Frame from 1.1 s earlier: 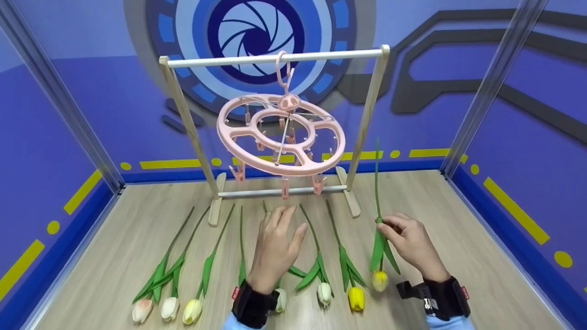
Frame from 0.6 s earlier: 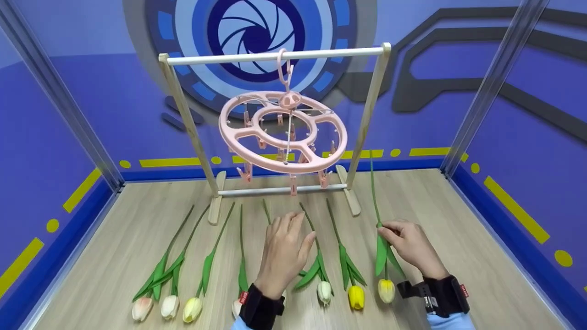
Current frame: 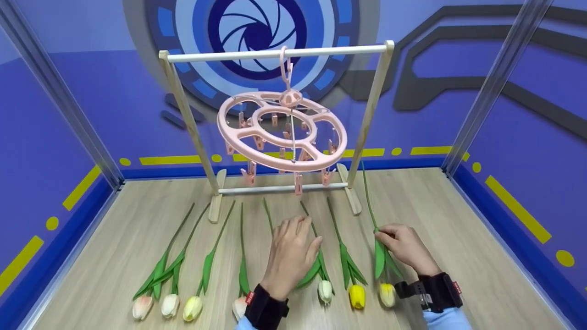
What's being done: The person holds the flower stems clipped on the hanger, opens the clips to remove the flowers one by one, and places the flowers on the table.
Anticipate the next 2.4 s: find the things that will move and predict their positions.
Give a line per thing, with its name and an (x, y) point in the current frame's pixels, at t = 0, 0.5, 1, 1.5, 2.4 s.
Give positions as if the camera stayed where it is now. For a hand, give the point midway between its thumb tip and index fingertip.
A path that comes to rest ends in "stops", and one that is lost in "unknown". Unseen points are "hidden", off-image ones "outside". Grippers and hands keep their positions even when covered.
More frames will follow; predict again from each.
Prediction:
pale yellow tulip with green stem: (378, 240) (374, 244) (370, 245) stops
left hand: (319, 230) (326, 234) (332, 239) stops

